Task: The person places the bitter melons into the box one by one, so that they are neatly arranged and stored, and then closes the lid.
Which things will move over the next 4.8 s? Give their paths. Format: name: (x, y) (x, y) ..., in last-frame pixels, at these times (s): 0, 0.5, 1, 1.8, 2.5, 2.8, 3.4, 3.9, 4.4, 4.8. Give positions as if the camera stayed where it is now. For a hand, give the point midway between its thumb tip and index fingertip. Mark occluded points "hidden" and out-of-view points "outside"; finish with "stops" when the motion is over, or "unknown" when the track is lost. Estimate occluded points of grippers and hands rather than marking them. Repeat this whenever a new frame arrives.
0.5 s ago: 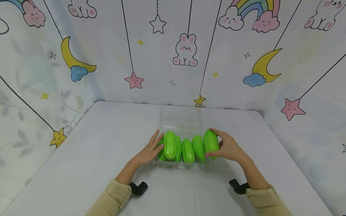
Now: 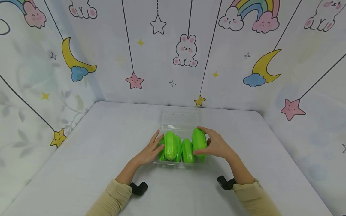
green bitter melon: (199, 142) (189, 143) (185, 144) stops
clear plastic box lid: (181, 119) (181, 119) (181, 119) (181, 119) (181, 119) (181, 119) (182, 117) (183, 109) (183, 135) (182, 141)
right hand: (196, 140) (187, 141) (182, 143) (183, 141) (204, 124) (206, 123) (205, 124) (208, 124) (210, 133) (211, 136)

